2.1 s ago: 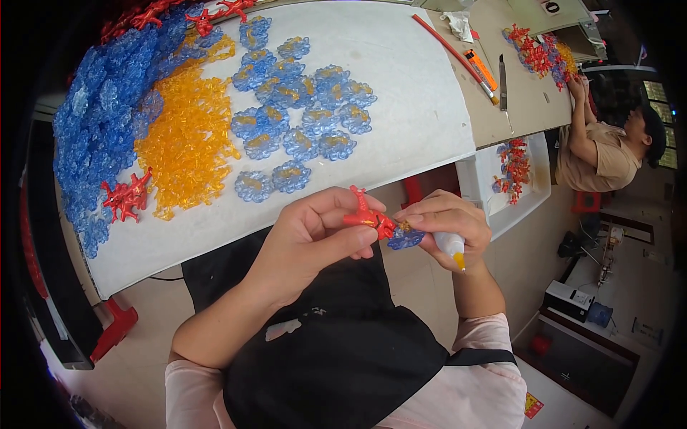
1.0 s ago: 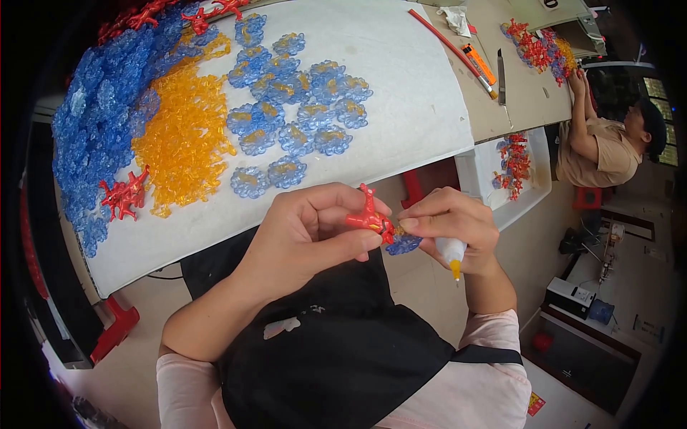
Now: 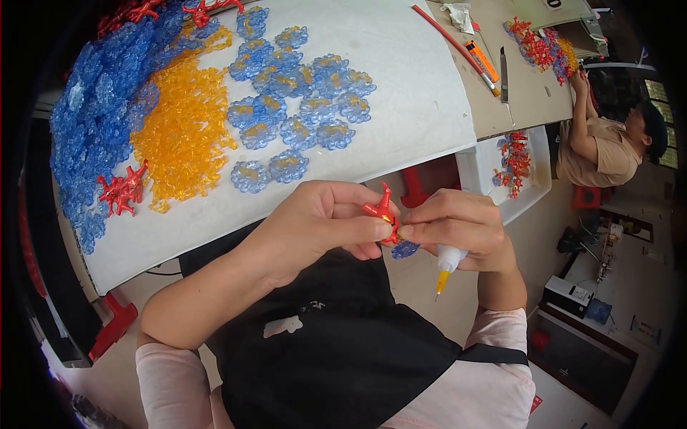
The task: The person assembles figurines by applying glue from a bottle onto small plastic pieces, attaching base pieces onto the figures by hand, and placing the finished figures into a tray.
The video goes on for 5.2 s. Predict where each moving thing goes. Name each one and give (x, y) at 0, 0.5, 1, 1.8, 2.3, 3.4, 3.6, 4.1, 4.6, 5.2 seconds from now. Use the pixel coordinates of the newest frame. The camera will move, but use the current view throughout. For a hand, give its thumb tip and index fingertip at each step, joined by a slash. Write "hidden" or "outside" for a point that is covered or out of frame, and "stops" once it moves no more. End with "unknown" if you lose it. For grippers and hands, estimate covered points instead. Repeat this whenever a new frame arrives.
white glue bottle with yellow nozzle: (450, 257) (447, 251) (441, 252) (397, 259) (419, 252) (415, 230) (414, 226) (417, 216) (350, 216) (386, 198)
red plastic figure: (382, 212) (383, 203) (377, 207) (344, 215) (354, 204) (344, 193) (345, 191) (347, 179) (37, 214) (34, 242)
blue plastic base: (405, 248) (402, 238) (395, 241) (366, 249) (373, 239) (368, 225) (367, 222) (370, 215) (46, 201) hidden
left hand: (389, 227)/(395, 214) (386, 230)/(395, 201) (385, 232)/(391, 207) (349, 237)/(359, 206) (361, 227)/(369, 201) (352, 215)/(358, 193) (352, 213)/(358, 192) (351, 209)/(356, 196) (48, 235)/(41, 209) (38, 254)/(34, 243)
right hand: (415, 246)/(408, 232) (412, 238)/(406, 223) (408, 240)/(404, 227) (387, 252)/(381, 239) (390, 240)/(384, 225) unknown

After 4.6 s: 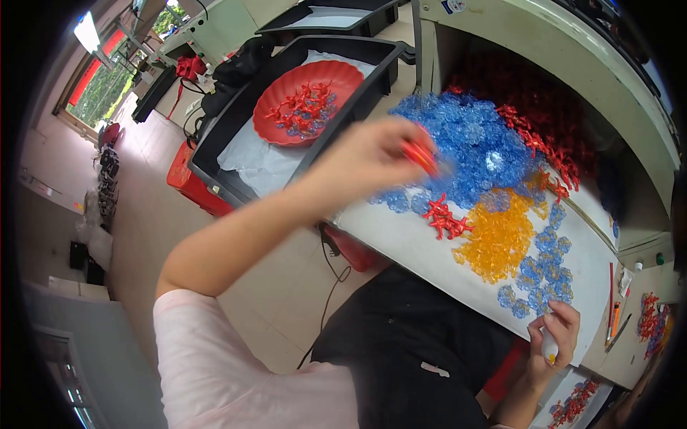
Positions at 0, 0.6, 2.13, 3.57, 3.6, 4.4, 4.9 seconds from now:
white glue bottle with yellow nozzle: (550, 347) (540, 355) (542, 369) (549, 396) (549, 396) (549, 395) (581, 328)
red plastic figure: (420, 156) (271, 102) hidden hidden hidden hidden hidden
red plastic figure: hidden hidden (463, 198) (538, 341) (538, 341) (535, 341) (520, 288)
left hand: (415, 178)/(423, 158) (264, 111)/(270, 102) (461, 202)/(467, 189) (534, 347)/(544, 333) (535, 347)/(544, 334) (533, 340)/(537, 336) (516, 286)/(522, 278)
right hand: (530, 327)/(543, 319) (525, 344)/(535, 332) (528, 372)/(552, 357) (527, 396)/(556, 394) (527, 396)/(556, 394) (529, 394)/(558, 393) (573, 320)/(583, 311)

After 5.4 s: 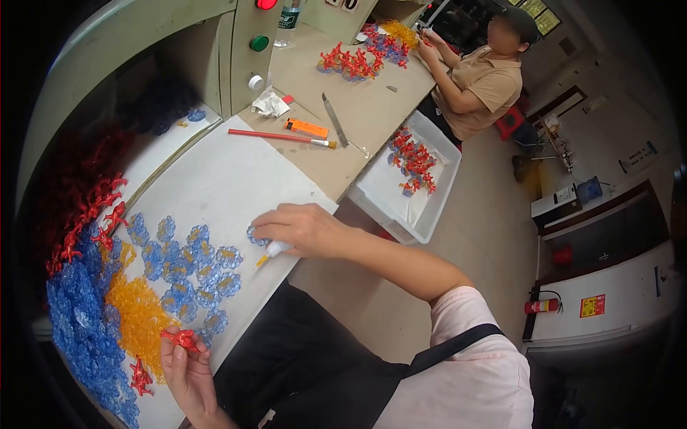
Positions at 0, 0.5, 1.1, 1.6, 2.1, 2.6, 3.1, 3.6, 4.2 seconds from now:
white glue bottle with yellow nozzle: (277, 248) (322, 264) (326, 300) (321, 313) (319, 315) (323, 314) (324, 319) (328, 325) (332, 327)
red plastic figure: (182, 340) (221, 324) (247, 330) (258, 334) (258, 335) (259, 333) (260, 335) (265, 329) (272, 326)
blue plastic base: (259, 233) (293, 252) (269, 338) (255, 352) (253, 351) (258, 348) (259, 353) (261, 356) (268, 353)
left hand: (176, 346)/(170, 325) (212, 334)/(213, 314) (245, 340)/(247, 319) (260, 344)/(260, 325) (263, 346)/(259, 329) (266, 344)/(259, 333) (267, 345)/(261, 333) (266, 336)/(273, 321) (269, 332)/(277, 319)
right hand: (278, 249)/(264, 238) (321, 248)/(298, 243) (304, 320)/(290, 308) (296, 333)/(286, 322) (293, 330)/(285, 321) (298, 329)/(284, 321) (298, 332)/(283, 325) (302, 334)/(284, 330) (309, 332)/(293, 328)

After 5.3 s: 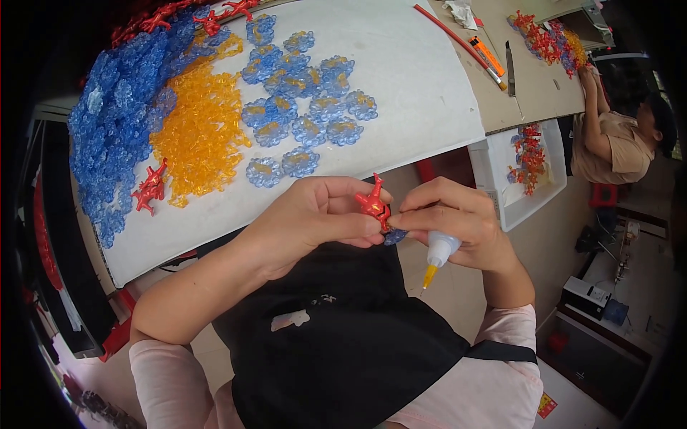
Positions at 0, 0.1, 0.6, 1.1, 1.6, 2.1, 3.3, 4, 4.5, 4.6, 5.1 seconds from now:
white glue bottle with yellow nozzle: (441, 248) (436, 248) (438, 243) (435, 244) (434, 242) (437, 245) (388, 197) (402, 219) (420, 212) (422, 204) (499, 200)
red plastic figure: (374, 204) (369, 203) (369, 201) (367, 203) (366, 202) (370, 204) (55, 183) hidden hidden hidden hidden
blue plastic base: (394, 236) (390, 234) (389, 232) (388, 234) (387, 232) (389, 236) (64, 184) hidden hidden hidden hidden
red plastic figure: (153, 181) (153, 181) (153, 181) (153, 181) (153, 181) (153, 181) (153, 181) (153, 181) (124, 169) (124, 160) (373, 161)
left hand: (377, 219)/(385, 202) (375, 222)/(384, 201) (376, 226)/(383, 201) (376, 228)/(383, 205) (376, 225)/(383, 204) (377, 230)/(385, 206) (58, 187)/(54, 179) (138, 185)/(145, 165) (137, 169)/(131, 165) (134, 160)/(128, 155) (367, 170)/(368, 143)
right hand: (410, 234)/(404, 221) (406, 233)/(400, 219) (400, 233)/(396, 218) (397, 238)/(393, 219) (396, 232)/(392, 218) (398, 239)/(396, 221) (351, 190)/(349, 175) (354, 219)/(359, 195) (385, 215)/(398, 174) (402, 215)/(420, 167) (488, 210)/(502, 182)

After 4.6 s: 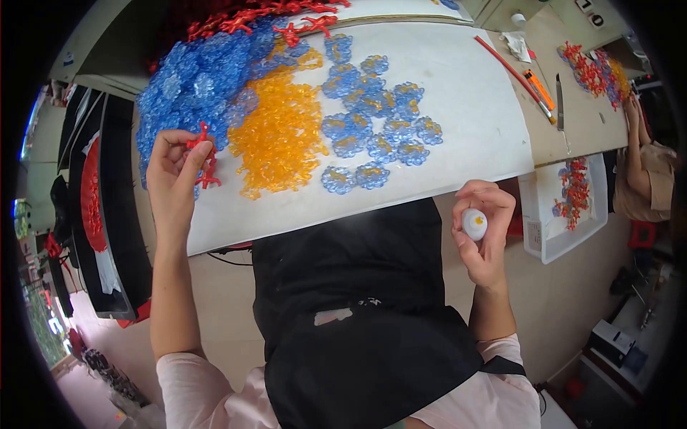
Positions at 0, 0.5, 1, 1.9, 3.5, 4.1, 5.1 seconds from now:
white glue bottle with yellow nozzle: (474, 223) (541, 225) (556, 223) (539, 229) (521, 244) (519, 246) (517, 238)
red plastic figure: (201, 145) (437, 179) (434, 167) (426, 174) (448, 187) stops
left hand: (210, 146)/(204, 141) (433, 186)/(434, 163) (437, 176)/(429, 149) (428, 181)/(420, 156) (443, 201)/(447, 175) (442, 199)/(447, 173) (442, 190)/(443, 184)
right hand: (455, 231)/(476, 189) (531, 233)/(545, 209) (552, 241)/(556, 212) (519, 248)/(546, 221) (493, 260)/(531, 235) (487, 262)/(530, 235) (488, 255)/(531, 233)

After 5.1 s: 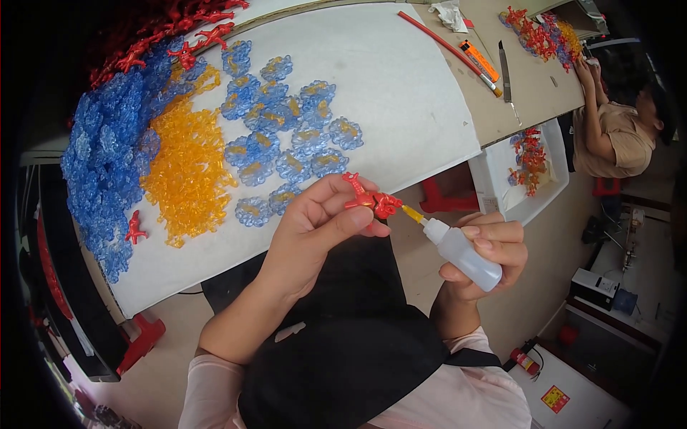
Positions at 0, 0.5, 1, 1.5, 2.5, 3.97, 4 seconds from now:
white glue bottle with yellow nozzle: (464, 253) (433, 153) (419, 170) (435, 186) (453, 240) (447, 262) (447, 261)
red plastic figure: (371, 199) (205, 208) (233, 216) (267, 214) (360, 229) (364, 237) (364, 237)
blue plastic base: (346, 133) (346, 133) (387, 145) (400, 163) (398, 250) (389, 264) (389, 264)
left hand: (367, 210)/(368, 200) (196, 222)/(203, 194) (222, 229)/(226, 201) (258, 226)/(264, 199) (360, 243)/(373, 220) (364, 250)/(378, 232) (364, 250)/(378, 233)
right hand: (430, 277)/(480, 245) (417, 152)/(422, 132) (404, 161)/(392, 148) (423, 177)/(410, 161) (408, 252)/(413, 229) (401, 261)/(398, 246) (401, 262)/(397, 245)

